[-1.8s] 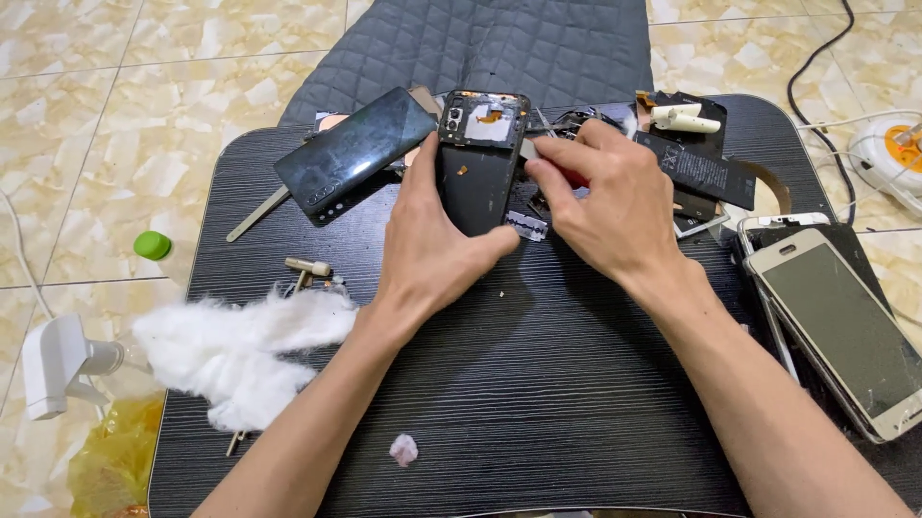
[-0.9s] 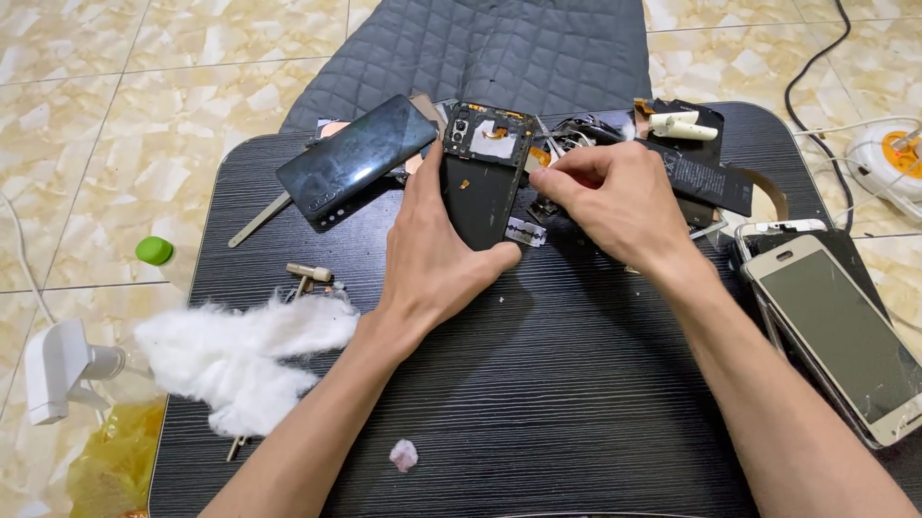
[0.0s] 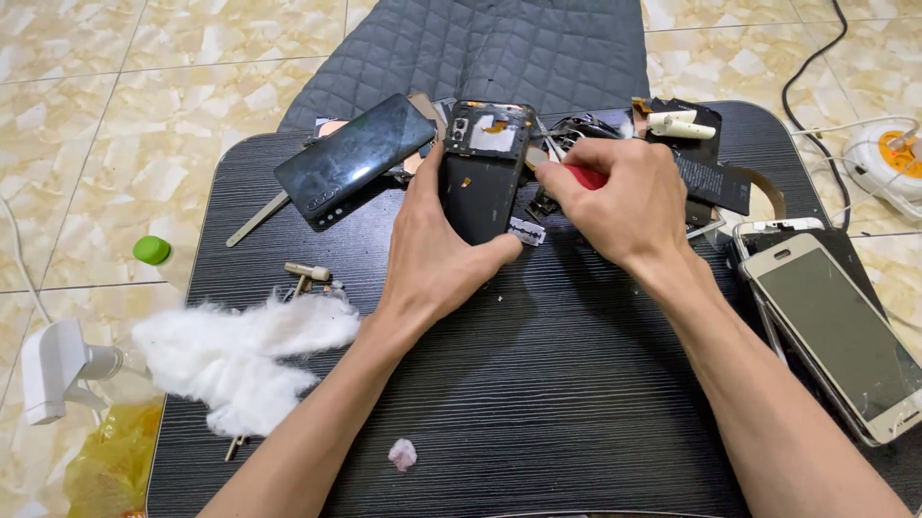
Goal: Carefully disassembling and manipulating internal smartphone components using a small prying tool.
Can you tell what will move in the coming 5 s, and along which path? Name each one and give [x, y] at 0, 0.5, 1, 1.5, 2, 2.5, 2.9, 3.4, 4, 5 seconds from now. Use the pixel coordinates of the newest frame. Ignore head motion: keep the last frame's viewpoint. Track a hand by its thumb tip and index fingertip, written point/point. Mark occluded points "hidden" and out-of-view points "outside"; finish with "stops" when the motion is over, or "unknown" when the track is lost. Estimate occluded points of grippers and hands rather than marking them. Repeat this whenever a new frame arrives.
opened black smartphone body: [483, 177] [485, 183] [490, 182] [492, 187] [495, 190] [495, 190] [502, 193] [467, 179] [439, 171] [456, 175]
red-handled prying tool: [579, 176] [582, 138] [585, 138] [583, 139] [588, 139] [584, 138] [591, 141] [617, 136] [552, 175] [568, 187]
left hand: [510, 244]/[443, 138] [506, 254]/[441, 144] [503, 261]/[446, 139] [505, 261]/[450, 146] [508, 260]/[455, 153] [510, 260]/[455, 152] [517, 262]/[461, 155] [499, 239]/[426, 145] [480, 229]/[391, 146] [489, 233]/[412, 142]
right hand: [548, 173]/[562, 190] [535, 147]/[539, 149] [544, 155]/[544, 155] [551, 160]/[550, 165] [557, 162]/[559, 169] [555, 151]/[551, 161] [573, 151]/[562, 160] [576, 145]/[576, 161] [521, 189]/[525, 190] [537, 174]/[527, 184]

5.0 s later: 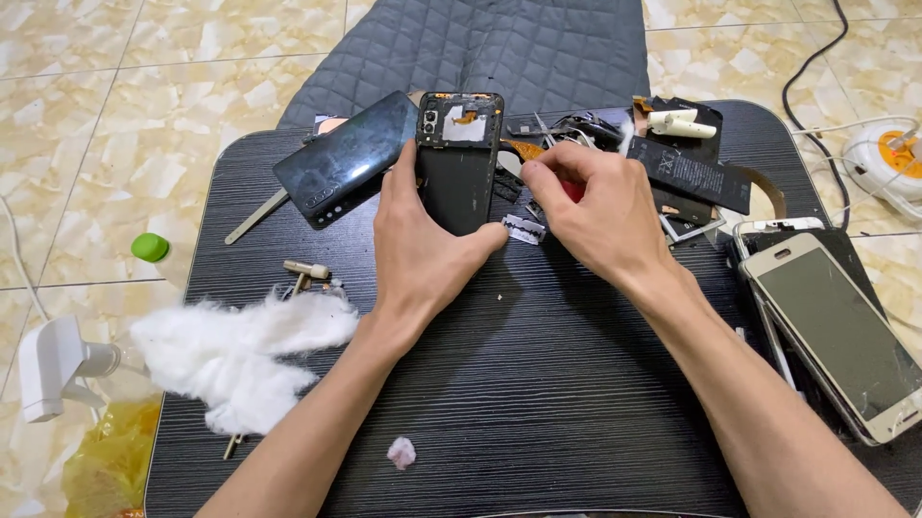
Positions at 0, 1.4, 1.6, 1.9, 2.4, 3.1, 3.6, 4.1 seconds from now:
opened black smartphone body: [457, 173] [473, 177] [473, 180] [470, 189] [477, 182] [475, 182] [474, 178] [472, 191]
red-handled prying tool: [569, 186] [568, 185] [567, 183] [564, 190] [574, 174] [565, 165] [569, 161] [571, 185]
left hand: [490, 231]/[413, 139] [501, 220]/[433, 140] [499, 223]/[435, 142] [492, 235]/[432, 146] [503, 228]/[439, 143] [498, 227]/[441, 144] [502, 226]/[443, 141] [496, 239]/[439, 148]
right hand: [539, 172]/[528, 182] [537, 177]/[527, 185] [534, 175]/[530, 177] [532, 183]/[529, 182] [541, 173]/[530, 186] [541, 157]/[545, 150] [539, 154]/[548, 151] [542, 181]/[541, 181]

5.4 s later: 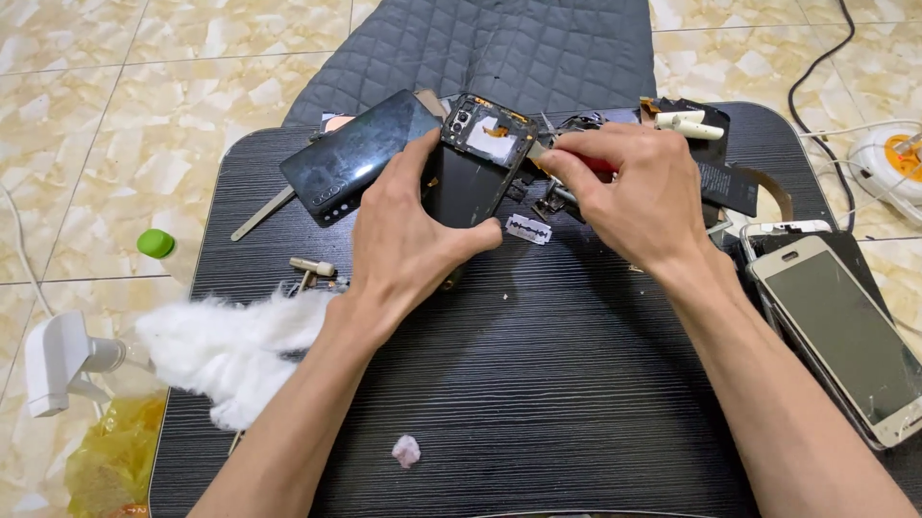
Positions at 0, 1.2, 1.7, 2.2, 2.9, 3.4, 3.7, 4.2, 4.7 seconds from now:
opened black smartphone body: [475, 176] [475, 185] [479, 181] [473, 188] [463, 198] [467, 190] stops
red-handled prying tool: [585, 163] [577, 172] [576, 179] [563, 184] [541, 197] [550, 194] [554, 190] [552, 193] [587, 174]
left hand: [491, 232]/[440, 133] [500, 233]/[433, 155] [502, 232]/[439, 147] [493, 227]/[435, 151] [509, 217]/[431, 188] [511, 220]/[432, 158] [513, 223]/[433, 157] [512, 222]/[431, 153] [503, 218]/[428, 151]
right hand: [550, 157]/[552, 146] [539, 171]/[540, 164] [532, 177]/[533, 179] [525, 180]/[521, 190] [515, 187]/[510, 214] [515, 183]/[512, 187] [514, 179]/[516, 185] [514, 176]/[512, 188] [550, 161]/[551, 171]

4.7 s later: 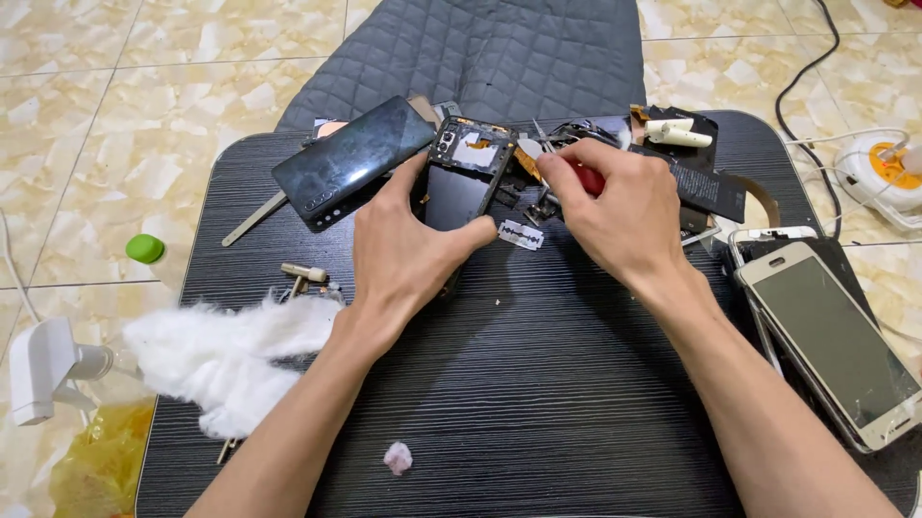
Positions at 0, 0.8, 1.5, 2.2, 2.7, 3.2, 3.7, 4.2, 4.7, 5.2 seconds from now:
opened black smartphone body: [464, 184] [467, 190] [465, 198] [452, 201] [449, 207] [450, 217] [449, 215] [452, 222] [452, 222] [450, 212]
red-handled prying tool: [583, 176] [567, 179] [558, 187] [544, 200] [536, 195] [538, 200] [544, 198] [538, 205] [538, 207] [542, 194]
left hand: [501, 218]/[426, 152] [507, 221]/[431, 160] [499, 233]/[428, 166] [488, 208]/[427, 130] [488, 204]/[449, 144] [482, 220]/[451, 161] [484, 213]/[451, 152] [483, 227]/[455, 163] [475, 231]/[455, 163] [486, 212]/[448, 149]
right hand: [547, 162]/[548, 172] [535, 167]/[543, 175] [527, 175]/[542, 177] [506, 195]/[511, 194] [508, 185]/[527, 194] [508, 193]/[522, 196] [509, 193]/[524, 200] [506, 197]/[522, 203] [509, 205]/[521, 204] [508, 191]/[519, 196]

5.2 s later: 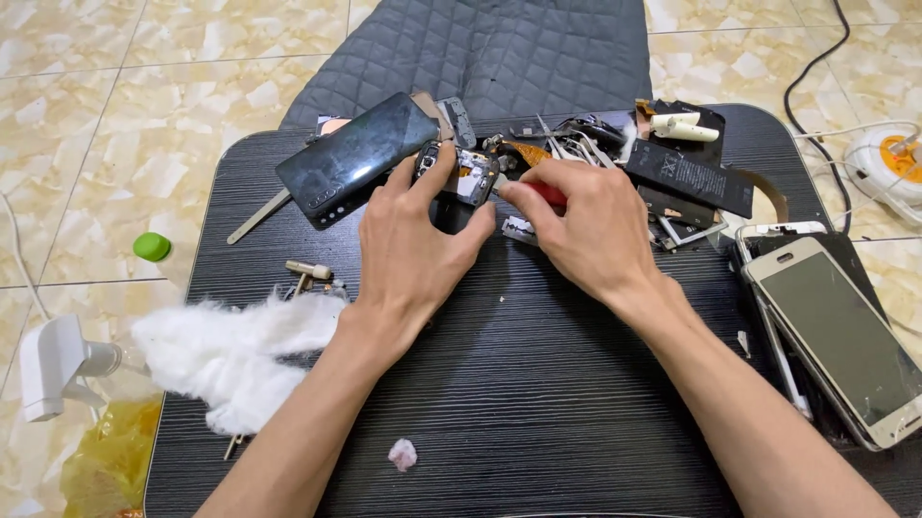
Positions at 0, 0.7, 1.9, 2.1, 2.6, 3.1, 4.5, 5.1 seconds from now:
opened black smartphone body: [452, 210] [450, 212] [488, 237] [491, 241] stops
red-handled prying tool: [545, 191] [539, 189] [548, 206] [547, 212] [542, 210] [543, 203] [647, 121] [541, 203]
left hand: [489, 210]/[450, 147] [485, 210]/[445, 154] [521, 242]/[486, 172] [526, 242]/[490, 175] [523, 240]/[484, 181] [526, 239]/[482, 177] stops
right hand: [511, 188]/[522, 194] [506, 183]/[525, 189] [625, 108]/[627, 165] [640, 107]/[635, 166] [630, 100]/[626, 167] [650, 106]/[636, 170] [629, 78]/[621, 158] [626, 90]/[621, 163]

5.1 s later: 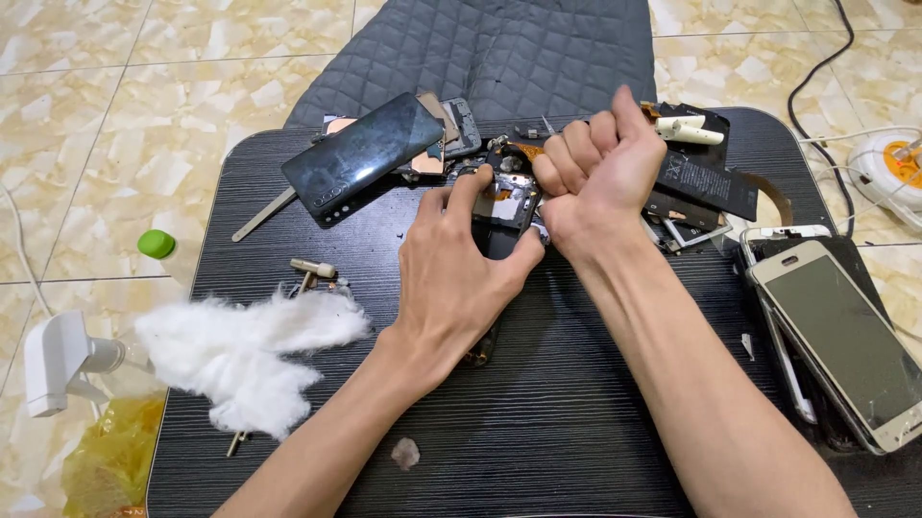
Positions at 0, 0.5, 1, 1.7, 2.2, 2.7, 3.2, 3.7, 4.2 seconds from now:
red-handled prying tool: [545, 200] [591, 162] [651, 113] [640, 109] [545, 181] stops
left hand: [534, 237]/[485, 172] [546, 235]/[476, 173] [541, 242]/[486, 177] [533, 239]/[480, 170] [531, 236]/[482, 172] [535, 251]/[494, 176] [539, 251]/[494, 175] [538, 244]/[487, 169] [537, 239]/[465, 158]
right hand: [631, 88]/[626, 161] [651, 101]/[629, 169] [627, 71]/[624, 153] [610, 68]/[616, 148] [643, 63]/[629, 143] [652, 69]/[637, 153] [658, 86]/[641, 161] [639, 107]/[633, 167] [649, 81]/[632, 159]

